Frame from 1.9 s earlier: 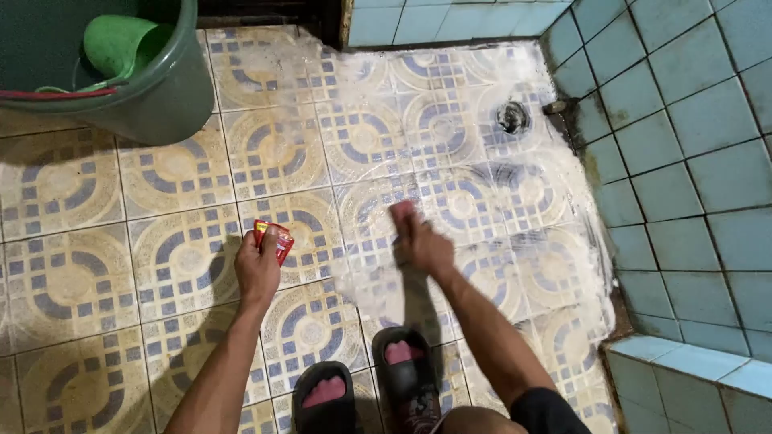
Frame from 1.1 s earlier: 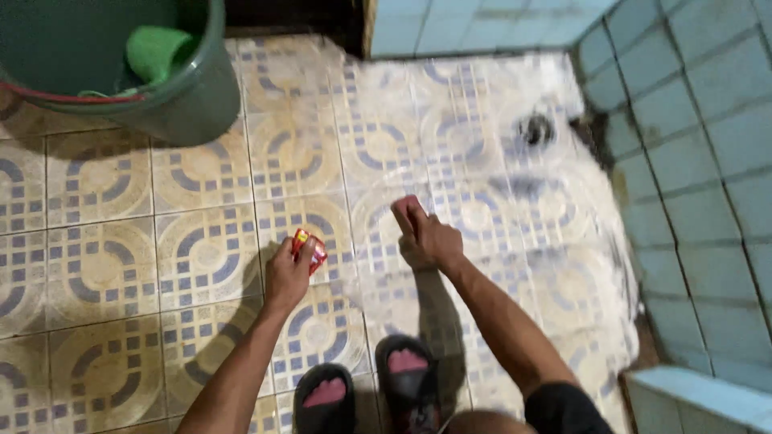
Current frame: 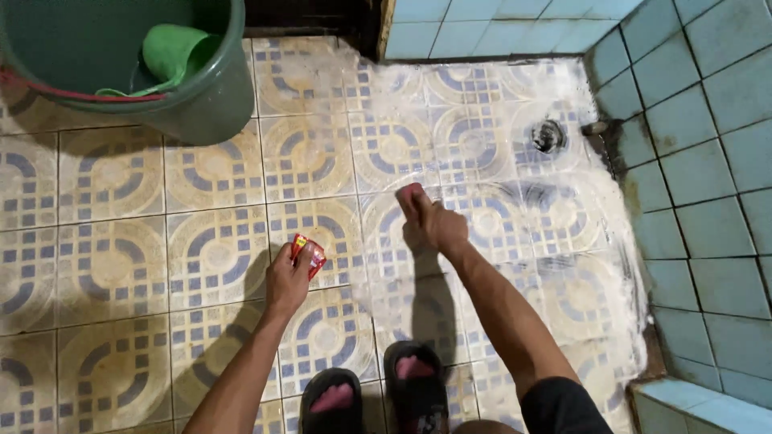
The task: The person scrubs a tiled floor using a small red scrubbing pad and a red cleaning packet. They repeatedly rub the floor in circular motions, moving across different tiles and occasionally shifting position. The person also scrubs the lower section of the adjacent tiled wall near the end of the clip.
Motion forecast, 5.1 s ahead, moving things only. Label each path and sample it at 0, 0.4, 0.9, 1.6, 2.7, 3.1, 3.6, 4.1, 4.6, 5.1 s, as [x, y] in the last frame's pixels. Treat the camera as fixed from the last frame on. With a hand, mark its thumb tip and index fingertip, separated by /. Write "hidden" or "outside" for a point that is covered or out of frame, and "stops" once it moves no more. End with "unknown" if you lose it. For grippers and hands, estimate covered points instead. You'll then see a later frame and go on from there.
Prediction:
red cleaning packet: [309, 254] [312, 253] [309, 253] [309, 252] [308, 252] [302, 257] [300, 256] [305, 255] [304, 257] [293, 252]
small red scrubbing pad: [410, 197] [394, 209] [372, 236] [390, 220] [452, 207] [405, 189] [361, 227] [368, 213] [409, 189] [349, 240]
right hand: [420, 219]/[420, 200] [398, 251]/[405, 214] [387, 269]/[389, 243] [386, 251]/[397, 226] [448, 227]/[458, 206] [402, 212]/[408, 189] [379, 253]/[357, 221] [362, 242]/[361, 213] [396, 202]/[411, 182] [364, 264]/[361, 240]

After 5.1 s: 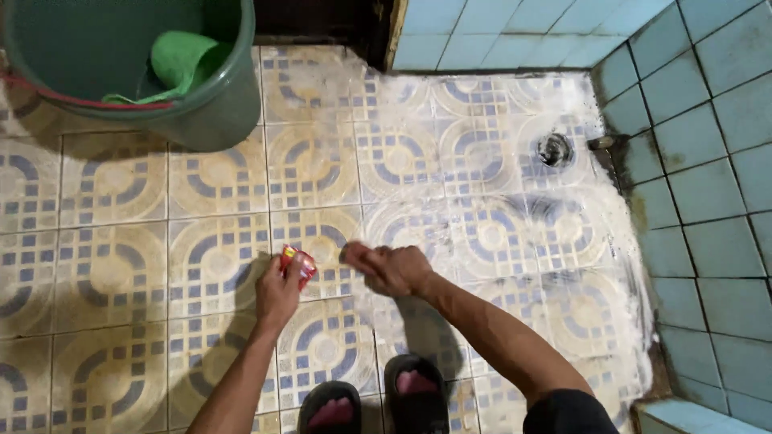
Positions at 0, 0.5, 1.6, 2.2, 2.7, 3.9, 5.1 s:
red cleaning packet: [298, 264] [302, 267] [311, 269] [312, 270] [312, 262] stops
small red scrubbing pad: [355, 253] [428, 201] [437, 212] [383, 243] [410, 240] [463, 250] [442, 247]
left hand: [304, 258]/[299, 275] [302, 260]/[300, 275] [312, 261]/[308, 279] [315, 262]/[308, 278] [315, 255]/[310, 272] stops
right hand: [369, 278]/[367, 254] [405, 212]/[425, 196] [416, 221]/[430, 212] [371, 245]/[383, 271] [404, 267]/[403, 238] [454, 268]/[470, 246] [424, 263]/[435, 254]

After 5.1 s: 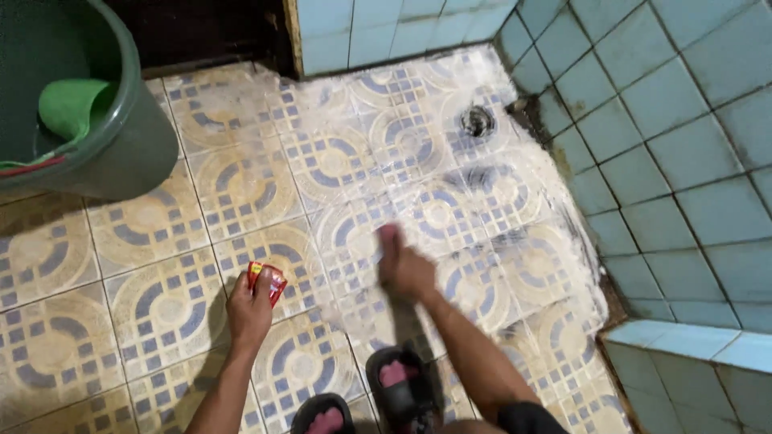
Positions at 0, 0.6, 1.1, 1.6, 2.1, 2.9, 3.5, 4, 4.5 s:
red cleaning packet: [267, 281] [280, 276] [274, 275] [274, 275] [275, 276] [278, 275] [223, 311] [219, 314] [231, 300]
small red scrubbing pad: [388, 236] [373, 235] [401, 218] [333, 251] [344, 260] [382, 257] [308, 194] [317, 213] [336, 218]
left hand: [269, 273]/[268, 289] [281, 267]/[280, 284] [271, 266]/[272, 283] [273, 266]/[276, 282] [276, 267]/[277, 283] [281, 266]/[282, 281] [219, 300]/[227, 311] [219, 305]/[228, 318] [237, 293]/[232, 313]
right hand: [374, 256]/[385, 245] [363, 264]/[377, 256] [391, 239]/[407, 217] [330, 282]/[337, 255] [344, 285]/[343, 252] [382, 277]/[387, 254] [312, 217]/[313, 195] [315, 233]/[318, 209] [334, 235]/[340, 212]

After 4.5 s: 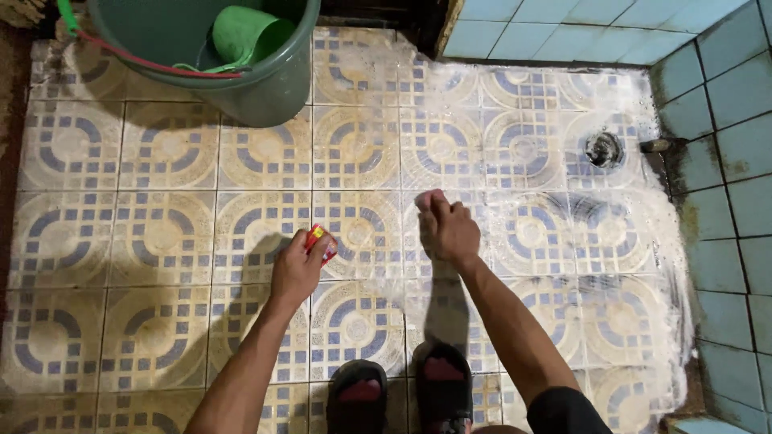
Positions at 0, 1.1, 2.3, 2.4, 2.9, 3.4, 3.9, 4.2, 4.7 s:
red cleaning packet: [320, 244] [353, 205] [284, 249] [286, 253] [287, 273] [287, 258] [279, 269] stops
small red scrubbing pad: [429, 201] [434, 227] [369, 265] [396, 225] [355, 265] [347, 262] [379, 203] [362, 269] [371, 202]
left hand: [327, 239]/[316, 255] [365, 209]/[348, 217] [279, 248]/[283, 259] [283, 255]/[286, 261] [284, 269]/[288, 282] [284, 257]/[288, 265] [278, 265]/[281, 271] [279, 264]/[281, 268] [280, 262]/[281, 263]
right hand: [423, 217]/[434, 197] [431, 242]/[441, 226] [387, 279]/[371, 258] [411, 243]/[397, 217] [363, 289]/[351, 258] [345, 282]/[347, 263] [377, 221]/[381, 199] [383, 217]/[384, 194] [366, 243]/[371, 223]

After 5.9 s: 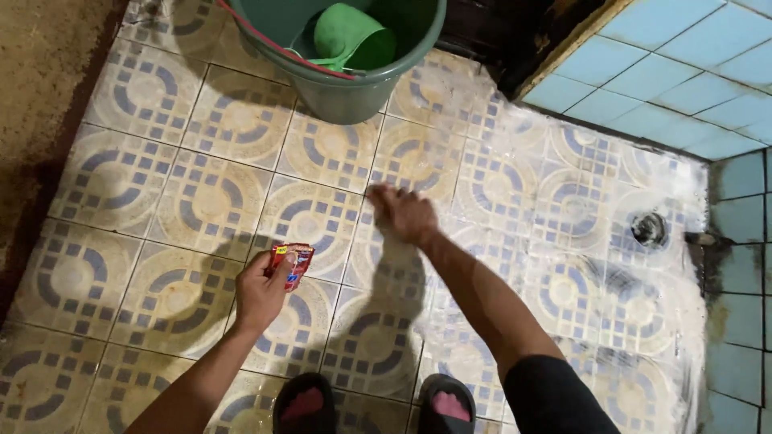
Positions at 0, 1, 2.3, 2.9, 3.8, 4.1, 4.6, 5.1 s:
red cleaning packet: [291, 263] [299, 269] [314, 264] [317, 272] [321, 277] [321, 282] [319, 288] [329, 282]
small red scrubbing pad: [378, 195] [352, 259] [387, 210] [373, 277] [395, 232] [386, 276] [422, 219] [413, 242]
left hand: [295, 259]/[295, 262] [302, 266]/[302, 268] [312, 260]/[311, 267] [317, 270]/[313, 280] [321, 273]/[317, 287] [322, 279]/[319, 288] [318, 286]/[317, 291] [325, 279]/[325, 282]
right hand: [382, 217]/[386, 199] [361, 274]/[365, 265] [388, 218]/[388, 195] [369, 275]/[374, 294] [390, 243]/[382, 231] [394, 287]/[394, 271] [420, 238]/[420, 216] [415, 246]/[404, 249]

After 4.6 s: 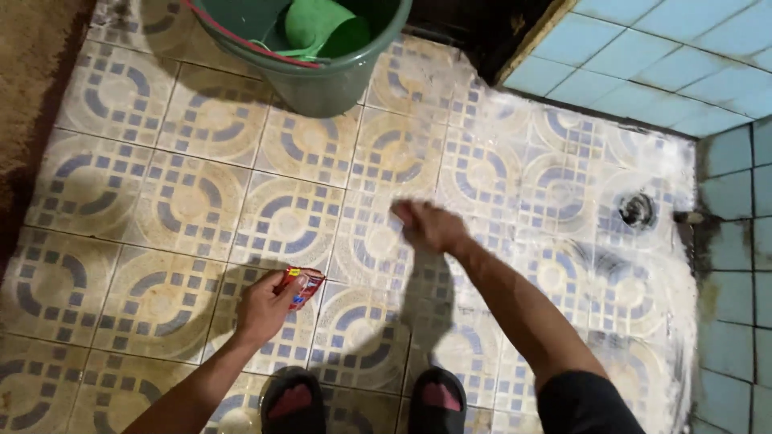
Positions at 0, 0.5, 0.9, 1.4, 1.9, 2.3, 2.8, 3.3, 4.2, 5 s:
red cleaning packet: [302, 286] [312, 279] [315, 278] [316, 279] [323, 282] [325, 281] [325, 276] [323, 273] [309, 262] [312, 247]
small red scrubbing pad: [403, 211] [395, 235] [387, 269] [400, 257] [419, 240] [414, 252] [405, 287] [402, 268] [350, 241] [422, 245]
left hand: [300, 284]/[299, 289] [307, 276]/[308, 280] [311, 273]/[312, 281] [312, 273]/[312, 283] [323, 277]/[317, 294] [323, 273]/[319, 288] [321, 272]/[317, 280] [324, 268]/[318, 277] [313, 258]/[311, 266] [310, 243]/[307, 250]
right hand: [402, 231]/[401, 209] [395, 239]/[387, 242] [385, 277]/[381, 269] [402, 273]/[390, 254] [415, 260]/[409, 242] [410, 259]/[402, 249] [407, 308]/[405, 282] [401, 289]/[390, 262] [350, 255]/[341, 233] [424, 262]/[417, 237]

